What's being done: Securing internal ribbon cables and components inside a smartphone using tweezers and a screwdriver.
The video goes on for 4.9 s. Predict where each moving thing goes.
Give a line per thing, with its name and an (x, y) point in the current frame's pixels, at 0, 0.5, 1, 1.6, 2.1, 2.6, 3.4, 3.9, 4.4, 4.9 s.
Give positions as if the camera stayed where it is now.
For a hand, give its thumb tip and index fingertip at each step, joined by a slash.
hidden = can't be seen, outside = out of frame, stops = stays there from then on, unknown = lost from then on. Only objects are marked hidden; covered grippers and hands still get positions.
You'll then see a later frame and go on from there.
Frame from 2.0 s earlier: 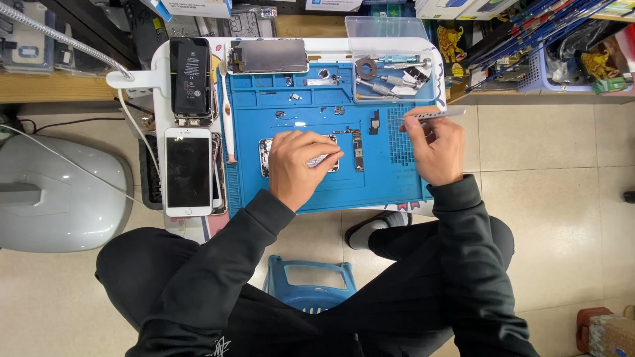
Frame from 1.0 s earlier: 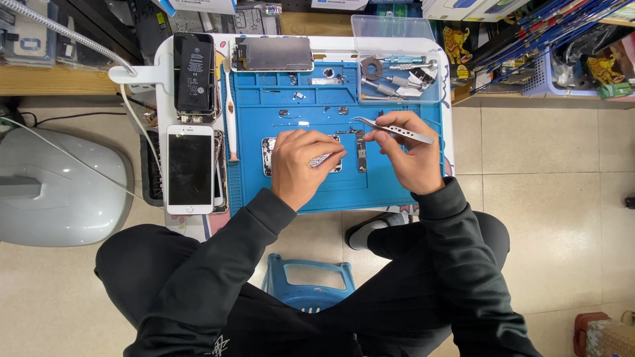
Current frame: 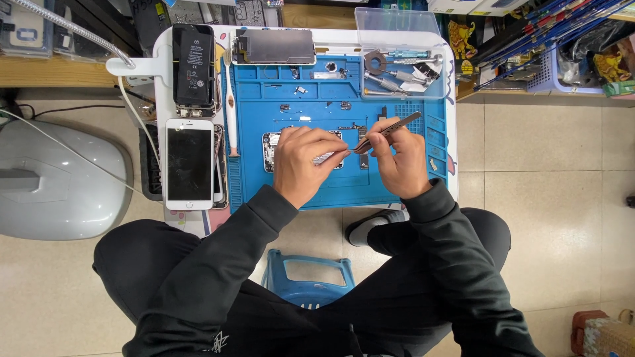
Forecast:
curved metal tweezers: (387, 131) (384, 131) (386, 130) (385, 128) (354, 175) (335, 190) stops
left hand: (344, 147)/(347, 148) (343, 149)/(347, 150) (344, 150)/(348, 150) (343, 149)/(349, 149) (322, 169)/(331, 150) (321, 175)/(331, 153) stops
right hand: (374, 132)/(367, 138) (371, 133)/(365, 140) (378, 130)/(369, 138) (376, 128)/(368, 137) (341, 171)/(338, 178) (324, 191)/(325, 193) stops

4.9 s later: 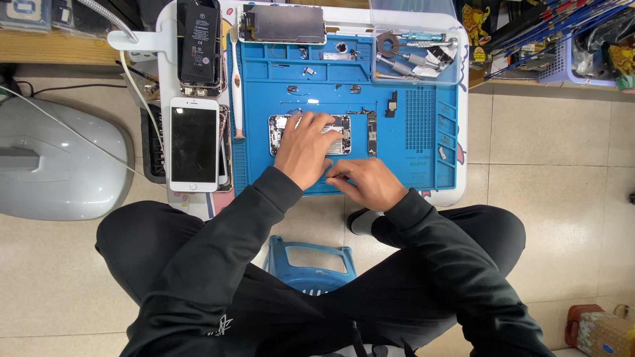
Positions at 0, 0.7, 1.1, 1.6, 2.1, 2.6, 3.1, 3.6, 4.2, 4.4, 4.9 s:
curved metal tweezers: (341, 177) (341, 177) (353, 165) (418, 116) (433, 112) (427, 125) stops
silver precision screwdriver: (421, 61) (421, 61) (421, 61) (421, 61) (421, 61) (421, 61) (421, 61) (426, 59) (389, 118) (381, 118) (370, 115)
left hand: (326, 161)/(338, 139) (326, 161)/(337, 140) (326, 162)/(338, 139) (337, 160)/(337, 138) (342, 151)/(338, 134) (340, 153)/(337, 135) (343, 154)/(339, 132) (340, 153)/(339, 131) stops
right hand: (330, 178)/(332, 178) (330, 178)/(332, 178) (337, 170)/(337, 172) (406, 119)/(403, 106) (432, 119)/(431, 115) (430, 127)/(430, 121) (427, 67)/(426, 64) (423, 64)/(428, 54) (378, 119)/(380, 116) (370, 122)/(373, 117) (357, 121)/(357, 118)

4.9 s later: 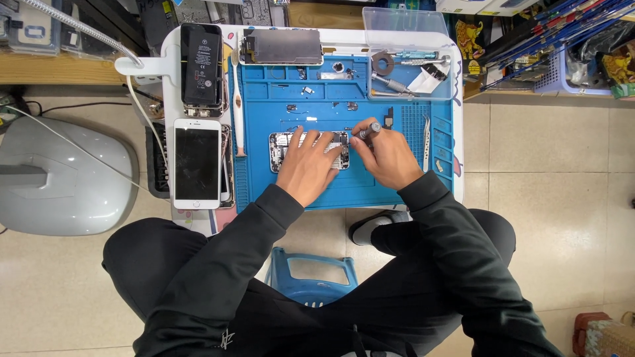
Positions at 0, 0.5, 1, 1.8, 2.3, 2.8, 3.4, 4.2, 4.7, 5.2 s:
silver precision screwdriver: (367, 132) (363, 135) (358, 139) (357, 144) (356, 141) stops
right hand: (355, 138)/(355, 135) (353, 141)/(353, 136) (349, 143)/(350, 137) (357, 147)/(355, 145) (349, 141)/(358, 136) (353, 145)/(356, 148) (350, 138)/(357, 138) (349, 141)/(353, 139) (352, 140)/(354, 137) (353, 144)/(353, 143)

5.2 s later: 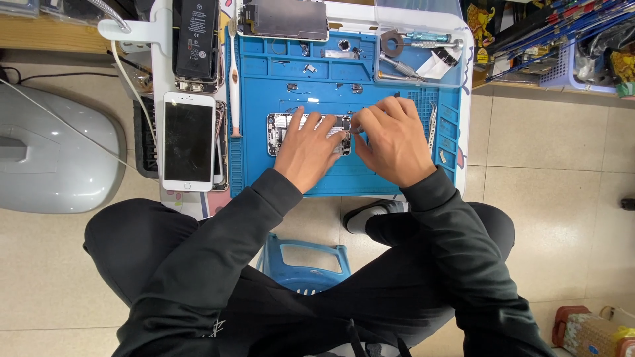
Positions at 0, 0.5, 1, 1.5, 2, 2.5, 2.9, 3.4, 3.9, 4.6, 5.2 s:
curved metal tweezers: (433, 130) (433, 130) (433, 130) (433, 130) (433, 130) (433, 130) (435, 138) (432, 141) (427, 136) (389, 112) (377, 128)
silver precision screwdriver: (356, 128) (357, 127) (359, 127) (438, 64) (430, 61) stops
right hand: (356, 129)/(357, 128) (361, 133)/(360, 133) (367, 129)/(364, 128) (431, 62)/(435, 57) (425, 65)/(428, 56) (449, 72)/(448, 76) (436, 128)/(435, 119) (436, 128)/(429, 123) (433, 110)/(420, 107) (378, 120)/(360, 130) (363, 130)/(361, 128)

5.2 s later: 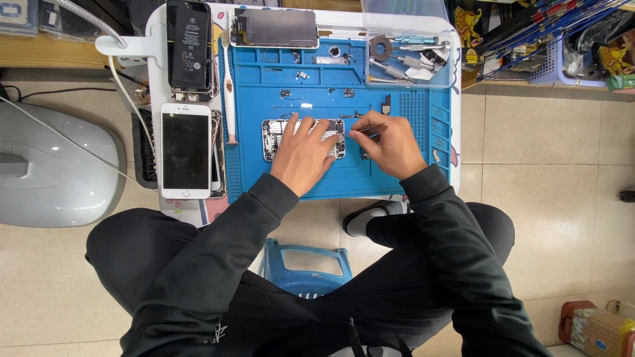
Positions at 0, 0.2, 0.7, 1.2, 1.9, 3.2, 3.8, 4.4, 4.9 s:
curved metal tweezers: (367, 129) (367, 128) (367, 127) (367, 125) (367, 124) (385, 114) (400, 139) (393, 140) (389, 144)
left hand: (332, 157)/(334, 140) (333, 156)/(335, 139) (332, 157)/(334, 140) (332, 156)/(335, 139) (332, 157)/(334, 139) (339, 133)/(341, 135) (342, 130)/(345, 129) stops
right hand: (356, 132)/(354, 130) (354, 134)/(351, 131) (354, 133)/(351, 130) (354, 131)/(351, 129) (355, 130)/(352, 130) (359, 122)/(357, 126) (368, 134)/(368, 130) (364, 135)/(361, 132) (365, 135)/(361, 136)

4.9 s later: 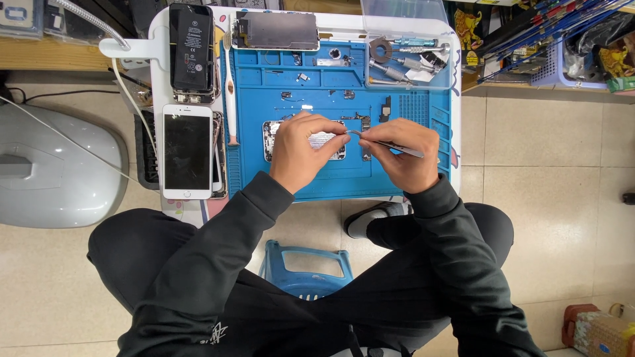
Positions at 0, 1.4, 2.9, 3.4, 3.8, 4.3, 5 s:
curved metal tweezers: (389, 145) (349, 180) (435, 119) (437, 115) (418, 128) (423, 134) (423, 134)
left hand: (343, 134)/(345, 132) (338, 161)/(338, 152) (345, 165)/(336, 154) (347, 165)/(339, 152) (343, 168)/(338, 152) (342, 167)/(337, 151) (333, 168)/(333, 151)
right hand: (365, 137)/(361, 137) (335, 179)/(332, 180) (435, 114)/(427, 104) (435, 124)/(432, 117) (423, 131)/(420, 127) (438, 73)/(434, 68) (414, 69)/(422, 62)

